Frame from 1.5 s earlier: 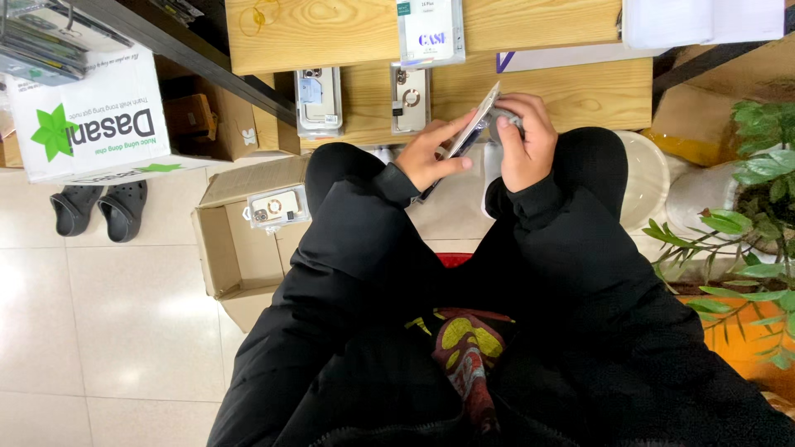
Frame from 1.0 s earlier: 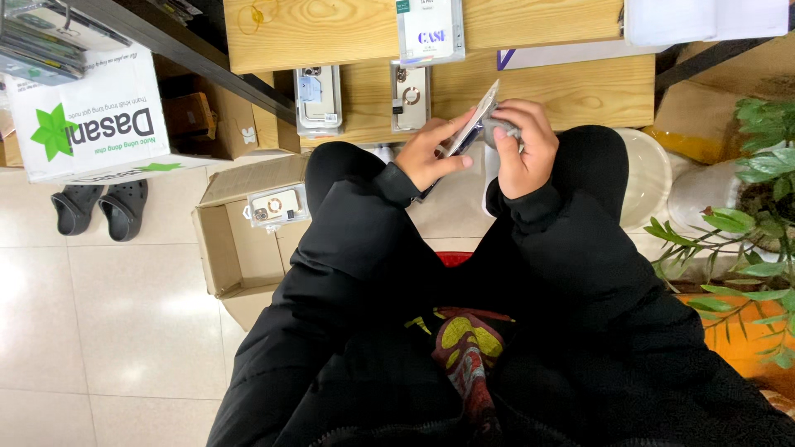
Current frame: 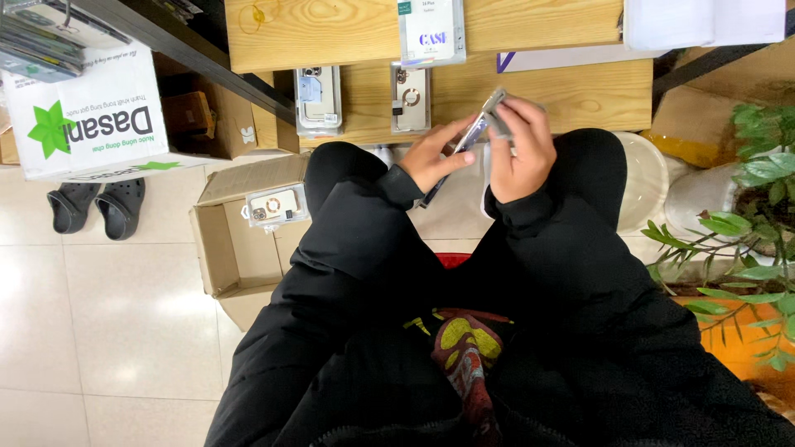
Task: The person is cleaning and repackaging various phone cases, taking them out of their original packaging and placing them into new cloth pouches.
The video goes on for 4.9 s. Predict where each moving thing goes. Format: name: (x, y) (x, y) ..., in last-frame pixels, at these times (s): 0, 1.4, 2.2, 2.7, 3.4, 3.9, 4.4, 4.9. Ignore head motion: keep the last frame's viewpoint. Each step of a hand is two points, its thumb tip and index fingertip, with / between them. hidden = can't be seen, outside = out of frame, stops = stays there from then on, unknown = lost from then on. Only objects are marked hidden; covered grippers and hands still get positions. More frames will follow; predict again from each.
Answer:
clear purple-edged phone case in Sulada package: (465, 143) (407, 115) (388, 102) (409, 118) (450, 137) (442, 131) (436, 135) (430, 129)
gray cleaning cloth: (499, 124) (429, 169) (457, 165) (433, 156) (471, 115) (509, 112) (491, 163) (475, 209)
left hand: (477, 157)/(474, 116) (404, 96)/(394, 86) (361, 91)/(405, 85) (360, 91)/(426, 87) (426, 102)/(457, 102) (389, 106)/(472, 113) (385, 125)/(462, 112) (374, 111)/(453, 101)
right hand: (500, 119)/(503, 103) (432, 180)/(424, 170) (448, 167)/(450, 165) (410, 195)/(402, 165) (458, 140)/(443, 112) (529, 100)/(527, 86) (476, 132)/(467, 143) (458, 153)/(454, 158)

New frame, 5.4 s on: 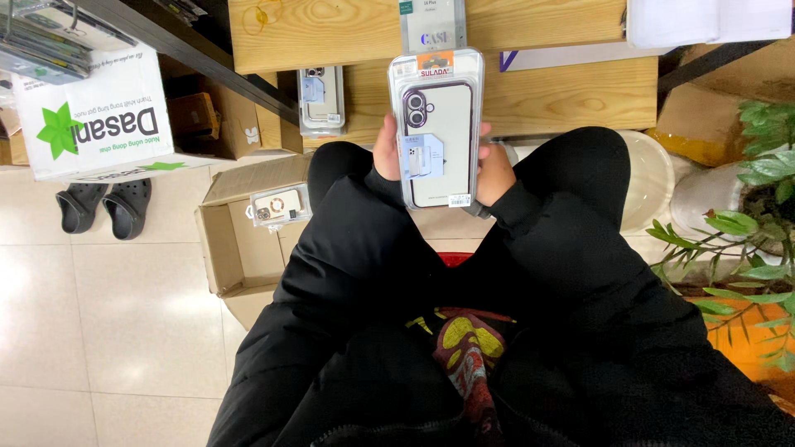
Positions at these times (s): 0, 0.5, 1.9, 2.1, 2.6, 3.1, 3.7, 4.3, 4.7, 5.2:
clear purple-edged phone case in Sulada package: (437, 129) (457, 135) (424, 112) (424, 111) (426, 112) stops
gray cleaning cloth: (478, 209) hidden (462, 206) (463, 204) (464, 204) hidden hidden hidden hidden hidden
left hand: (385, 113)/(461, 101) (413, 103)/(445, 97) (381, 87)/(403, 86) (380, 87)/(401, 87) (378, 89)/(408, 82) (390, 91)/(411, 77) (398, 97)/(406, 70) (399, 96)/(405, 65) (400, 96)/(406, 67) (397, 99)/(405, 74)
right hand: (454, 159)/(454, 156) (452, 161)/(452, 154) (430, 175)/(441, 157) stops

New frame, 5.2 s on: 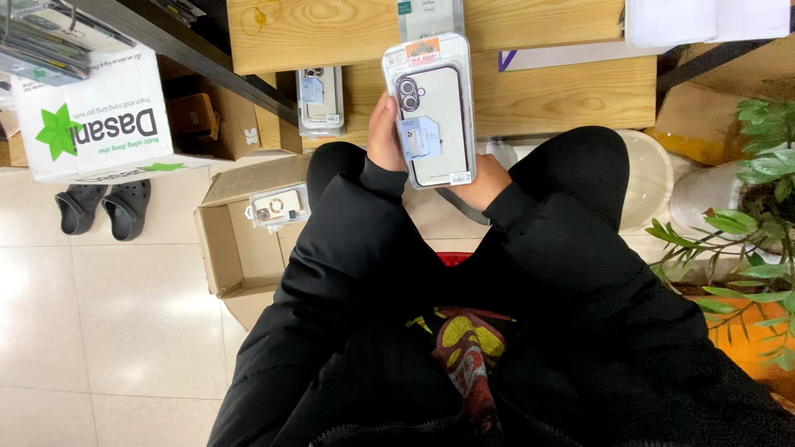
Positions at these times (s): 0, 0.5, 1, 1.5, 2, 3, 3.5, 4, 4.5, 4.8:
clear purple-edged phone case in Sulada package: (431, 112) (431, 113) (429, 112) (395, 142) (420, 111) (417, 106) (426, 107) (434, 114) (446, 120) (442, 117)
left hand: (395, 100)/(404, 75) (391, 103)/(407, 86) (390, 101)/(406, 87) (381, 103)/(415, 95) (383, 91)/(401, 85) (384, 93)/(397, 92) (426, 133)/(430, 93) (455, 159)/(427, 84) (471, 159)/(429, 83) (463, 149)/(431, 79)

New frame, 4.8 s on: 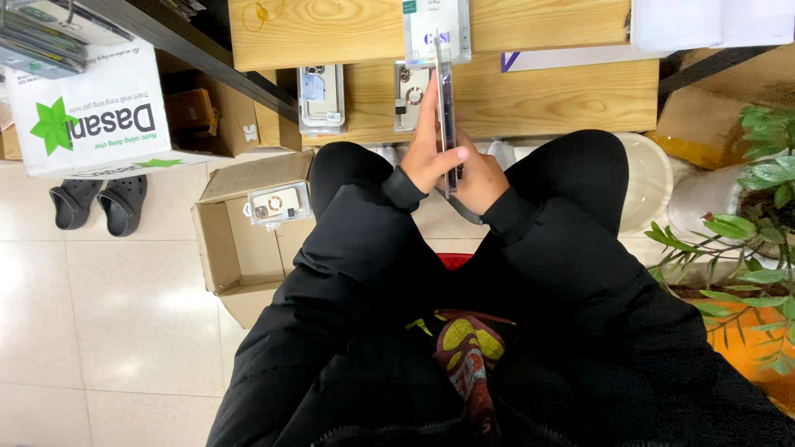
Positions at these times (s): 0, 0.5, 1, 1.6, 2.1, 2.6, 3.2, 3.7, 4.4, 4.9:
clear purple-edged phone case in Sulada package: (446, 117) (440, 93) (432, 96) (433, 20) outside (443, 11) stops
gray cleaning cloth: (463, 209) (462, 196) (460, 190) (450, 193) (445, 199) (464, 165) (463, 125) (516, 26) (487, 69) (498, 70)
gold-ring phone case in clear box: (412, 96) (412, 96) (412, 96) (412, 96) (412, 96) (412, 96) (412, 96) (412, 96) (380, 111) (434, 112)
left hand: (467, 149)/(436, 77) (430, 111)/(427, 80) (401, 97)/(403, 82) (417, 27)/(392, 6) (451, 77)/(424, 9) (440, 51)/(393, 8) (454, 104)/(454, 107) (478, 133)/(465, 128) (402, 121)/(356, 108) (449, 146)/(401, 112)
right hand: (439, 177)/(441, 130) (439, 161)/(466, 109) (448, 159)/(473, 104) (434, 174)/(440, 139) (428, 183)/(427, 159) (457, 156)/(462, 121) (485, 113)/(482, 112) (517, 17)/(519, 18) (492, 60)/(496, 69) (505, 58)/(507, 58)

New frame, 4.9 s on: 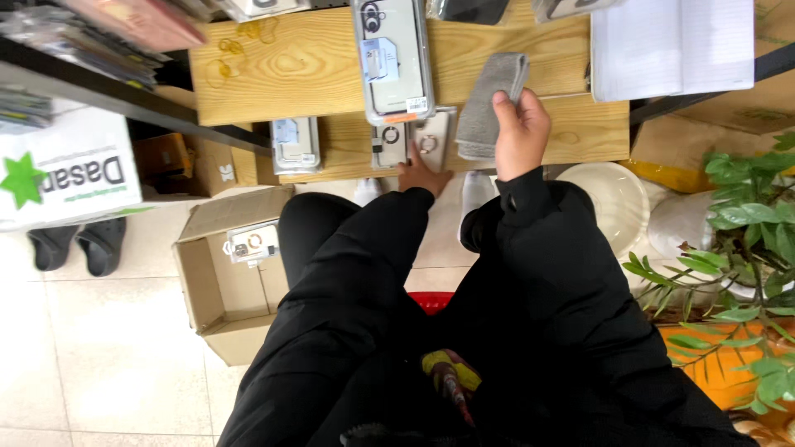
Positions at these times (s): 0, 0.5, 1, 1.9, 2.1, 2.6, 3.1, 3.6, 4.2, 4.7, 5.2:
gray cleaning cloth: (491, 106) (527, 147) (504, 142) (448, 147) (448, 160) (434, 206) (469, 210) (505, 144) (451, 203) (504, 152) (481, 158)
gold-ring phone case in clear box: (430, 140) (472, 212) (465, 219) (437, 219) (438, 216) (420, 198) (425, 199) (475, 221) (434, 192) (485, 214) (480, 222)
left hand: (444, 172)/(400, 138) (484, 223)/(433, 157) (455, 182)/(458, 167) (420, 160)/(460, 157) (416, 156)/(456, 152) (382, 149)/(441, 144) (393, 151)/(443, 141) (447, 183)/(472, 175) (379, 161)/(433, 137) (431, 173)/(461, 158) (454, 182)/(468, 169)
right hand: (497, 95)/(499, 95) (528, 144)/(531, 141) (495, 154)/(493, 146) (429, 187)/(432, 148) (420, 202)/(422, 164) (407, 244)/(406, 213) (474, 201)/(468, 183) (515, 132)/(518, 132) (454, 187)/(468, 179) (506, 142)/(509, 142) (492, 152)/(492, 147)

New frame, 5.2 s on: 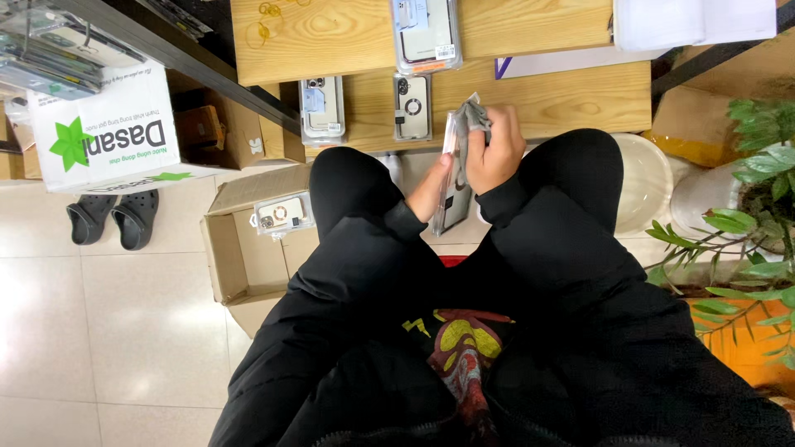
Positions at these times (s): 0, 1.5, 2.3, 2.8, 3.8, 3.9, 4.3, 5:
gray cleaning cloth: (470, 124) (469, 109) (417, 175) (417, 207) (464, 137) (453, 146) (458, 171) (493, 117)
gold-ring phone case in clear box: (455, 174) (444, 176) (406, 135) (391, 132) (429, 153) (415, 146) (389, 133) (454, 170)
left hand: (447, 154)/(462, 141) (431, 141)/(463, 131) (369, 125)/(422, 116) (349, 118)/(409, 105) (405, 132)/(417, 118) (389, 125)/(400, 110) (350, 117)/(363, 101) (445, 151)/(451, 153)
right hand: (481, 117)/(480, 112) (457, 125)/(462, 110) (405, 214)/(391, 190) (416, 235)/(399, 219) (467, 157)/(469, 132) (460, 162)/(461, 138) (457, 173)/(456, 156) (499, 124)/(502, 101)

